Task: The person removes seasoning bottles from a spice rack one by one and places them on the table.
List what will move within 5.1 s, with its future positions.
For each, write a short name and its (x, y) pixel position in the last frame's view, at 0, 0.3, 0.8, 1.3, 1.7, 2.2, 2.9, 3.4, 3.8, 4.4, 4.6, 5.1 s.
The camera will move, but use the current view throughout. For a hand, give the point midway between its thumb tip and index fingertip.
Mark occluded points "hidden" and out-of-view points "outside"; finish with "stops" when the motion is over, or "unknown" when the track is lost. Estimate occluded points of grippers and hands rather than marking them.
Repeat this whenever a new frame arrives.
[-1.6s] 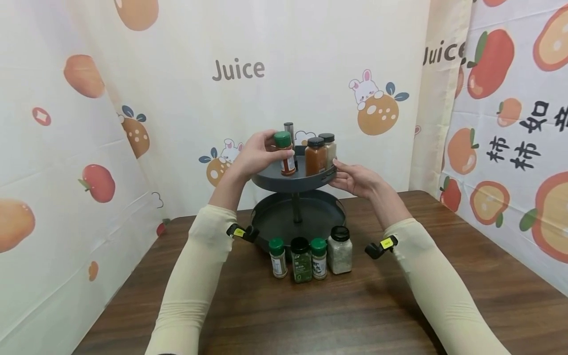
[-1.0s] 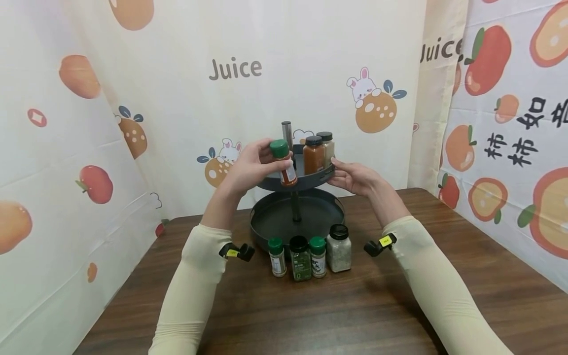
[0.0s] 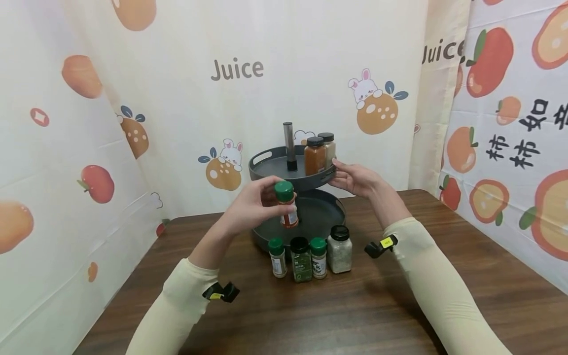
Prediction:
green-capped red spice bottle: (287, 204) (289, 214) (310, 229) (332, 248) (343, 267) (344, 277) stops
left hand: (293, 201) (295, 211) (317, 227) (339, 245) (352, 266) (352, 276) (349, 276) (350, 278) stops

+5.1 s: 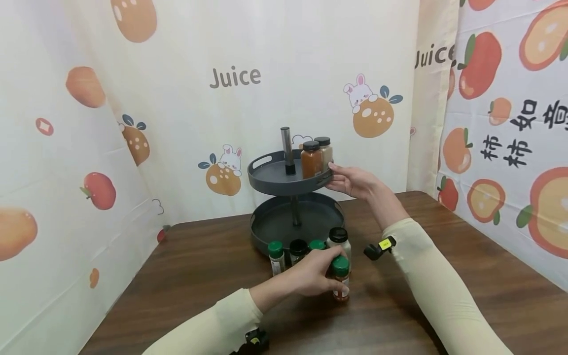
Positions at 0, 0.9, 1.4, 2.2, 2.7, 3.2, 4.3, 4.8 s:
left hand: (349, 281) (348, 280) (348, 280) (348, 279) (348, 280) (348, 280) (349, 279) (350, 269)

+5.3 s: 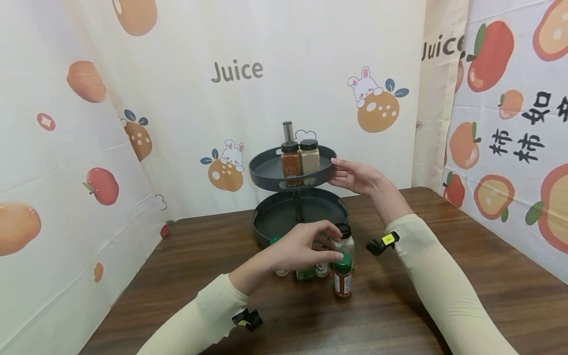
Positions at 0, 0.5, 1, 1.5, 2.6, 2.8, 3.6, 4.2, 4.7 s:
left hand: (342, 248) (331, 234) (310, 204) (292, 171) (286, 156) (289, 157) (296, 158) (296, 158) (293, 152)

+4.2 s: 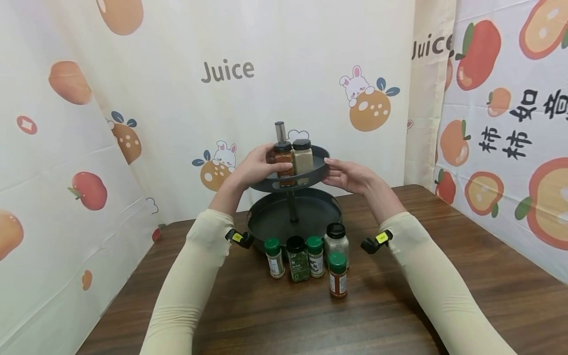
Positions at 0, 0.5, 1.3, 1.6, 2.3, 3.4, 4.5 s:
black-capped orange spice jar: (284, 162) (281, 157) (271, 148) (272, 151) (278, 180) (295, 231) (309, 268)
left hand: (288, 159) (285, 152) (275, 142) (276, 145) (282, 175) (299, 227) (312, 266)

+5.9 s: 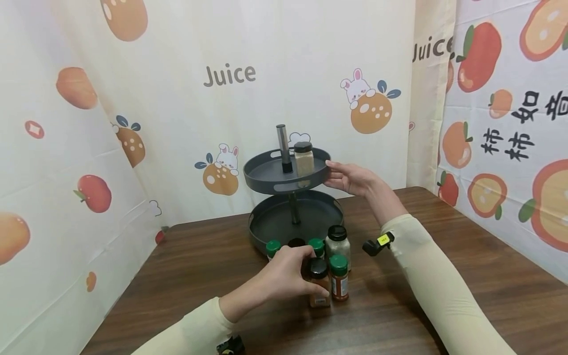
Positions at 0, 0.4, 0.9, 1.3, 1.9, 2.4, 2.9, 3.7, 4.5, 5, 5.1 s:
left hand: (323, 284) (322, 281) (323, 281) (322, 280) (322, 279) (322, 279) (323, 277) (319, 263) (296, 218) (287, 184) (285, 179)

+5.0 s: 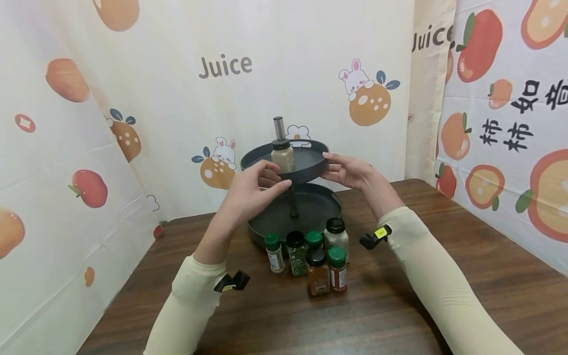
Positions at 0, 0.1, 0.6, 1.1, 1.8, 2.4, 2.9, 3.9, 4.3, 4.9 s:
left hand: (285, 178) (282, 173) (276, 159) (272, 150) (282, 149) (287, 152) stops

